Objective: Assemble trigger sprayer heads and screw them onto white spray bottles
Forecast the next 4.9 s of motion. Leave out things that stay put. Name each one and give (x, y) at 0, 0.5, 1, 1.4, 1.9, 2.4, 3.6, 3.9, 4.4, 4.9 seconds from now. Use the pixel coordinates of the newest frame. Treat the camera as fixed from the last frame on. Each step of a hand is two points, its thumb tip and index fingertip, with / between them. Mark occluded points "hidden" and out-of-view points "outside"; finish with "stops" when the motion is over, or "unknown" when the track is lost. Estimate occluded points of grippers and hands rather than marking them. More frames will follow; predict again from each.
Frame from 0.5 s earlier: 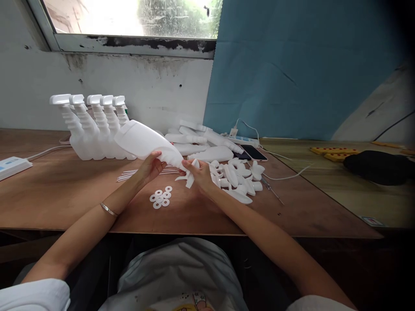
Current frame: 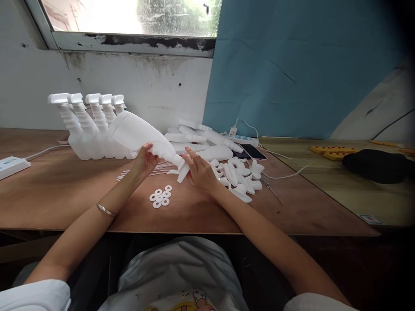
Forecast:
white spray bottle: (141, 136) (142, 138) (141, 129) (129, 138) (136, 140) (140, 142) (138, 137) stops
white trigger sprayer head: (184, 169) (187, 168) (194, 158) (185, 138) (153, 117) (131, 102) stops
white trigger sprayer head: hidden hidden hidden hidden hidden hidden hidden (207, 165) (182, 171) (182, 173)
white ring washer: hidden hidden hidden hidden hidden hidden (169, 188) (169, 188) (176, 167) (173, 169)
left hand: (153, 144)/(154, 139) (156, 146)/(157, 141) (183, 167)/(199, 161) (174, 136)/(180, 131) unknown
right hand: (188, 166)/(182, 154) (191, 157)/(179, 172) (198, 150)/(187, 166) (206, 148)/(183, 164) (194, 154)/(181, 170) (190, 158)/(181, 172) (208, 165)/(210, 156) (211, 163)/(208, 159) (182, 174)/(179, 163) (178, 175)/(180, 169)

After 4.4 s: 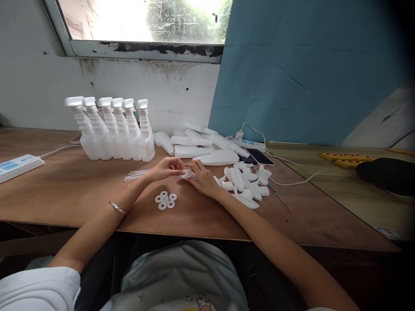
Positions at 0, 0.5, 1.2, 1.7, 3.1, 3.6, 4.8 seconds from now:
left hand: (186, 173)/(181, 172) (186, 179)/(184, 174) (186, 179)/(182, 178) (186, 179)/(181, 177) (185, 179)/(186, 175) (186, 180)/(181, 176) (159, 178)/(152, 175)
right hand: (188, 177)/(185, 167) (183, 178)/(186, 172) (187, 179)/(186, 177) stops

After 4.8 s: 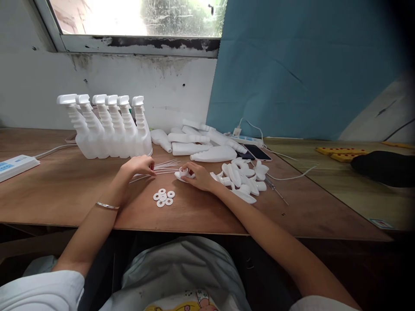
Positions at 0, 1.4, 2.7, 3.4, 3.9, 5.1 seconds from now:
white trigger sprayer head: (183, 175) (181, 176) (181, 175) (181, 175) (183, 174) (203, 155)
thin white dip tube: (159, 172) (163, 137) (171, 133) (177, 130) (182, 129) (219, 106)
left hand: (157, 175)/(150, 172) (173, 152)/(170, 153) (183, 167)/(180, 166) (184, 166)/(180, 168) (185, 166)/(180, 167) (198, 160)/(192, 161)
right hand: (183, 177)/(183, 172) (181, 180)/(181, 169) (181, 179)/(181, 168) (181, 179)/(182, 170) (181, 179)/(183, 170) (201, 156)/(206, 148)

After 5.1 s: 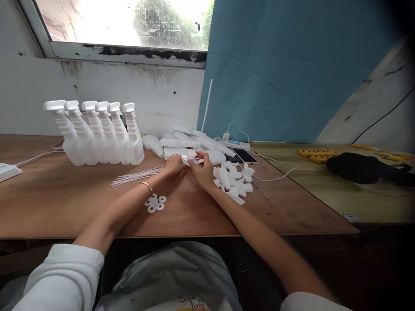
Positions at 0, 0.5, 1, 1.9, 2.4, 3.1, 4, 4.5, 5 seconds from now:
white trigger sprayer head: (193, 160) (191, 158) (207, 148) (285, 191) (246, 181) (170, 111) (170, 119) stops
thin white dip tube: (206, 114) (209, 111) (199, 105) (200, 166) (188, 166) hidden hidden hidden hidden
white spray bottle: (211, 156) (211, 155) (176, 132) (168, 144) (169, 150) (171, 161) stops
left hand: (189, 164)/(184, 165) (192, 162)/(192, 160) (167, 149)/(166, 142) (169, 157)/(162, 142) (173, 160)/(168, 146) (175, 137)/(158, 123) (177, 165)/(174, 159) stops
right hand: (191, 160)/(196, 153) (190, 160)/(195, 152) (203, 149)/(216, 138) (278, 199)/(281, 169) (234, 183)/(233, 149) (163, 117)/(167, 105) (162, 124)/(165, 133) (173, 133)/(173, 134) (177, 134)/(173, 135)

